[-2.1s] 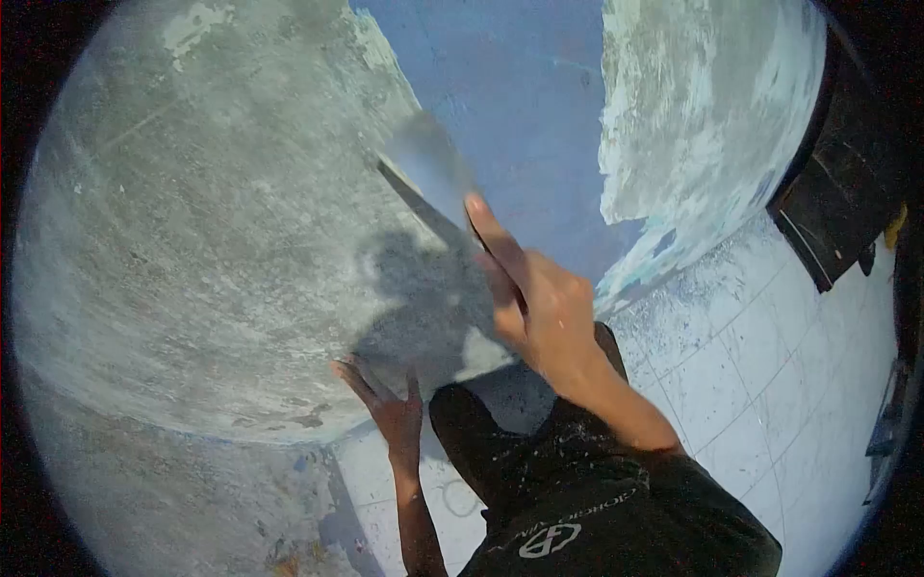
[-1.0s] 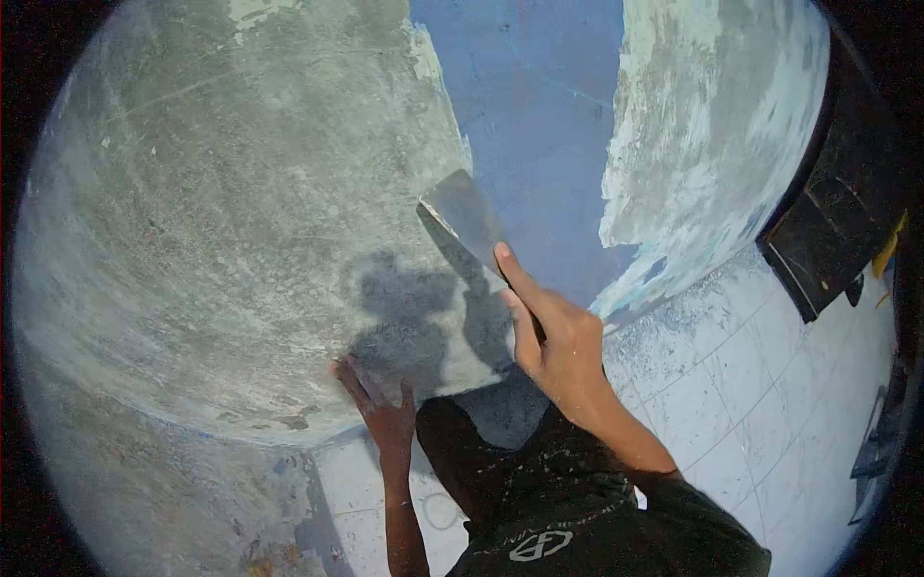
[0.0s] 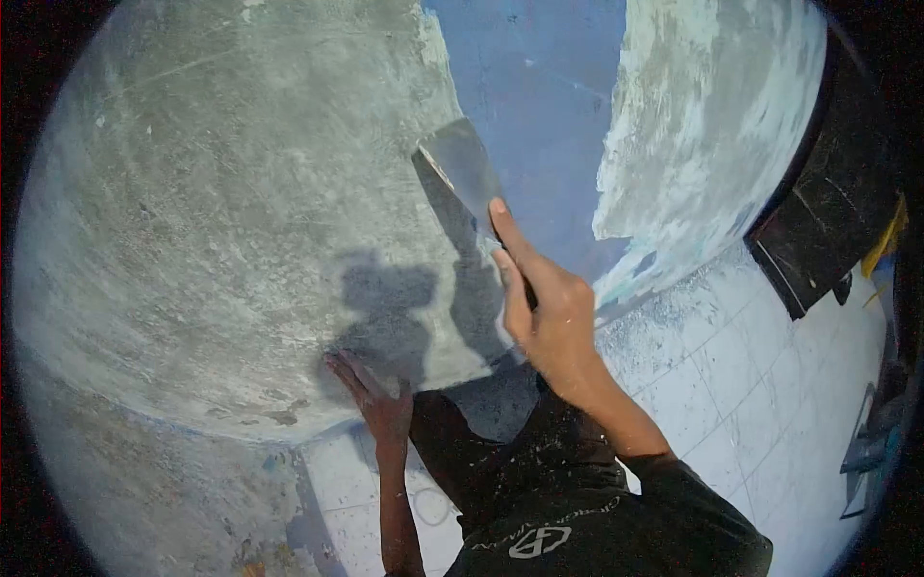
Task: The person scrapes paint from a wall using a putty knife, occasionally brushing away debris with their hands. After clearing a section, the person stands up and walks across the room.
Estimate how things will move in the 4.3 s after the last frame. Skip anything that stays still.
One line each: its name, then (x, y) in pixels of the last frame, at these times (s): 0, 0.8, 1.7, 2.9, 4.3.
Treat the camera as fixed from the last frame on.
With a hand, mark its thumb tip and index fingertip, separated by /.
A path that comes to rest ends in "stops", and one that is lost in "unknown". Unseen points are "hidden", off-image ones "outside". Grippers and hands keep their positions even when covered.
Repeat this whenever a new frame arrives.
metal putty knife with black handle: (481, 198) (478, 194) (488, 213) (507, 202) (484, 201)
left hand: (401, 370)/(342, 352) (401, 375)/(345, 353) (398, 376)/(345, 354) (404, 376)/(347, 358) (404, 391)/(355, 368)
right hand: (507, 268)/(507, 211) (512, 258)/(504, 208) (507, 265)/(508, 206) (534, 269)/(532, 208) (506, 241)/(506, 184)

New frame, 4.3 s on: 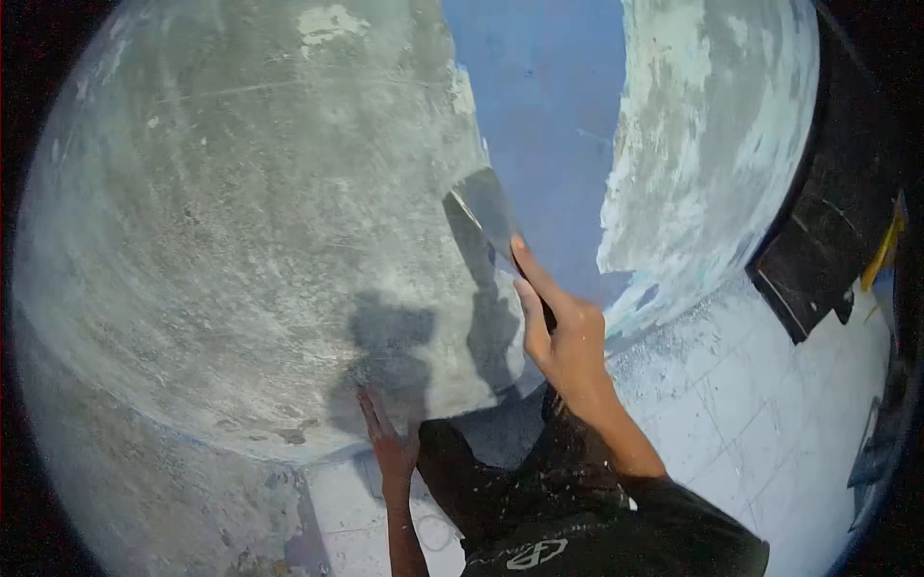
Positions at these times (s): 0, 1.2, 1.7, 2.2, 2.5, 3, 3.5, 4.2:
metal putty knife with black handle: (502, 235) (555, 372) (498, 284) (503, 190) (506, 193) (509, 217) (506, 192) (506, 166)
left hand: (416, 414)/(370, 389) (541, 241)/(522, 187) (477, 262)/(488, 260) (488, 161)/(503, 161) (490, 159)/(501, 159) (492, 169)/(507, 167) (489, 150)/(511, 159) (488, 121)/(509, 132)
right hand: (521, 270)/(522, 220) (579, 401)/(578, 375) (532, 328)/(527, 280) (537, 265)/(534, 200) (538, 265)/(535, 198) (535, 264)/(534, 206) (531, 261)/(530, 200) (539, 234)/(532, 177)

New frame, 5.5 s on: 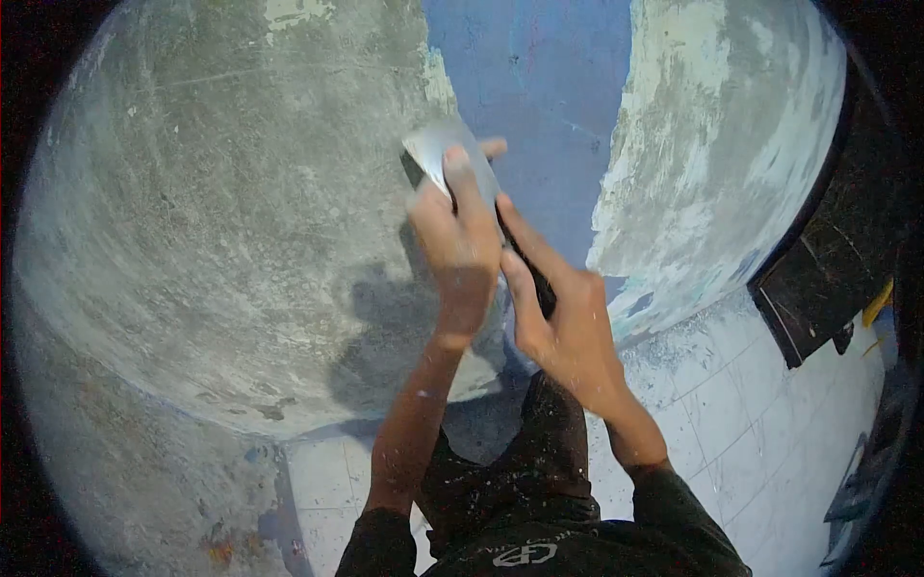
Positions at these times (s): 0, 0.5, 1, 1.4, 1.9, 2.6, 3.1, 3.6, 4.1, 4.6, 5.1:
metal putty knife with black handle: (481, 198) (471, 151) (475, 172) (473, 159) (467, 132) (467, 156) (474, 147) (470, 124) (469, 139) (472, 147) (471, 113)
left hand: (450, 139)/(496, 143) (444, 99)/(489, 112) (448, 102)/(488, 112) (443, 92)/(487, 109) (430, 73)/(483, 89) (435, 81)/(483, 92) (443, 94)/(494, 101) (438, 78)/(486, 86) (437, 73)/(485, 82) (447, 92)/(493, 107) (441, 62)/(492, 78)
right hand: (510, 251)/(508, 188) (498, 225)/(499, 164) (503, 223)/(501, 166) (504, 228)/(501, 173) (499, 205)/(495, 144) (502, 206)/(498, 152) (512, 214)/(507, 153) (510, 202)/(502, 144) (507, 196)/(500, 139) (502, 217)/(497, 163) (507, 193)/(501, 143)

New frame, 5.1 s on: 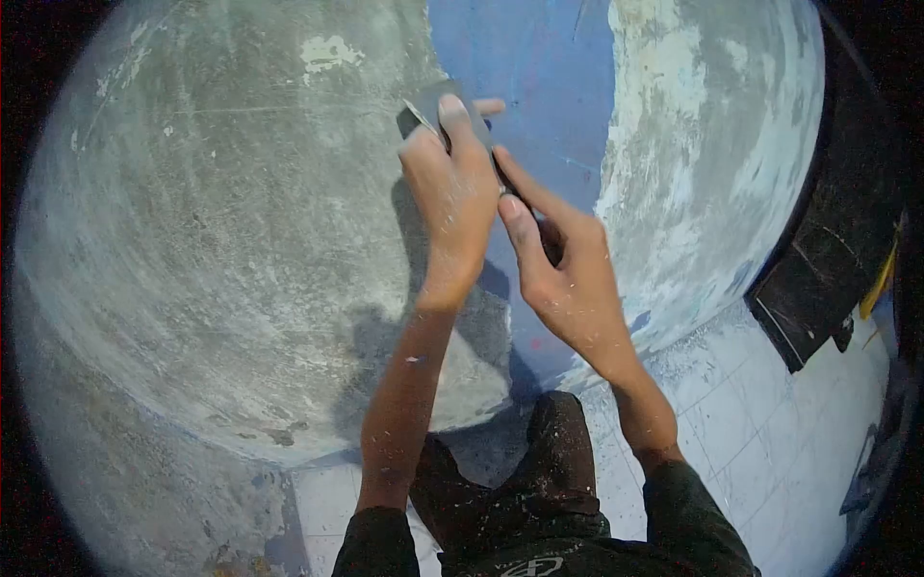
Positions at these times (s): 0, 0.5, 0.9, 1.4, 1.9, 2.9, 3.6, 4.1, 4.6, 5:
metal putty knife with black handle: (482, 153) (486, 178) (484, 141) (478, 123) (485, 135) (478, 110) (481, 61) (602, 453) (488, 332) (474, 317)
left hand: (457, 109)/(497, 122) (457, 116)/(495, 124) (451, 97)/(497, 104) (441, 82)/(490, 89) (449, 91)/(497, 100) (442, 68)/(493, 78) (454, 6)/(476, 14) (543, 417)/(543, 413) (335, 509)/(342, 506) (397, 464)/(399, 460)
right hand: (514, 221)/(508, 179) (513, 214)/(509, 168) (520, 201)/(512, 154) (519, 186)/(512, 140) (522, 189)/(516, 144) (524, 175)/(513, 137) (526, 122)/(522, 90) (604, 464)/(596, 467) (506, 379)/(506, 343) (482, 362)/(489, 325)

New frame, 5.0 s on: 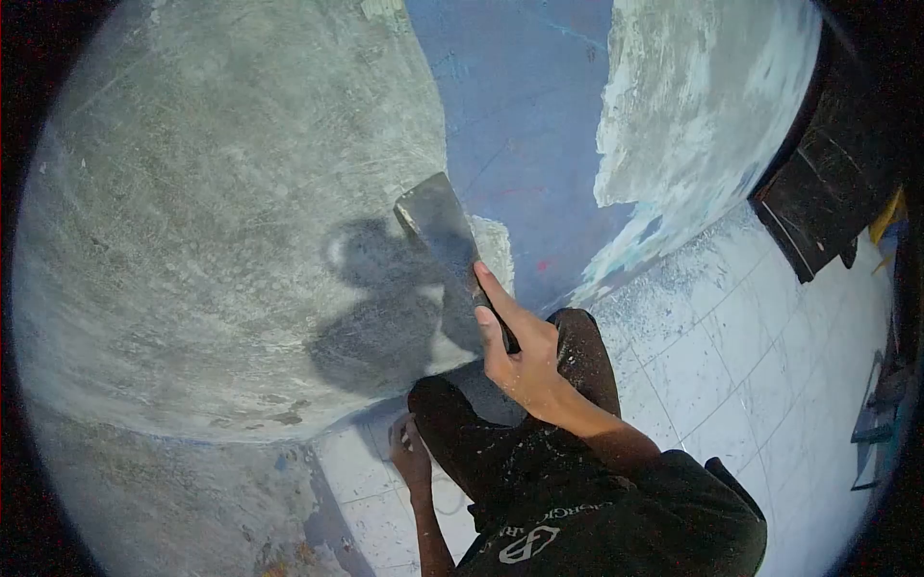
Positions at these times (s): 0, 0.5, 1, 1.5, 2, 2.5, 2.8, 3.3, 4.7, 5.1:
metal putty knife with black handle: (462, 255) (449, 244) (442, 255) (442, 241) (437, 238) (445, 255) (431, 276) (458, 258) (473, 255) (452, 220)
left hand: (409, 425)/(411, 419) (401, 435)/(402, 427) (387, 439)/(389, 432) (410, 417)/(412, 408) (404, 429)/(409, 422) (405, 432)/(408, 424) (404, 435)/(407, 428) (398, 435)/(403, 427) (435, 417)/(435, 408) (435, 424)/(437, 415)
right hand: (482, 313)/(484, 264) (462, 314)/(470, 261) (452, 315)/(461, 265) (456, 310)/(459, 266) (451, 312)/(458, 260) (456, 314)/(468, 261) (457, 310)/(468, 257) (475, 306)/(476, 255) (505, 318)/(500, 275) (492, 289)/(479, 256)

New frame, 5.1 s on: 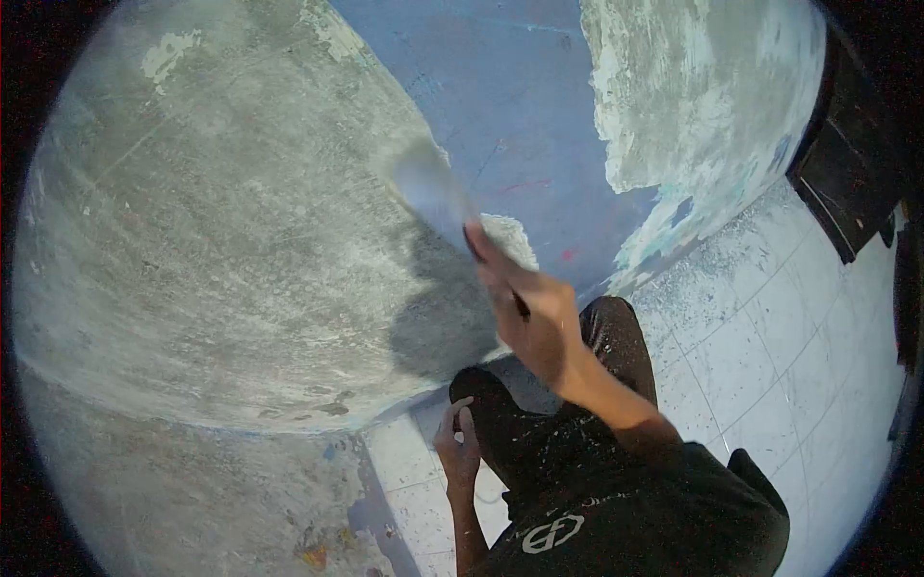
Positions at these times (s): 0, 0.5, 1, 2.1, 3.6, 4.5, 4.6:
metal putty knife with black handle: (455, 221) (472, 235) (470, 261) (447, 257) (479, 243) (472, 227) (469, 227)
left hand: (464, 411)/(467, 402) (458, 412)/(459, 403) (462, 387)/(468, 378) (439, 206)/(455, 208) (437, 201)/(471, 189) (424, 174)/(472, 172) (424, 177)/(473, 174)
right hand: (498, 281)/(481, 252) (495, 284)/(486, 243) (504, 321)/(490, 281) (471, 292)/(452, 318) (526, 287)/(529, 330) (512, 260)/(522, 330) (515, 268)/(525, 337)

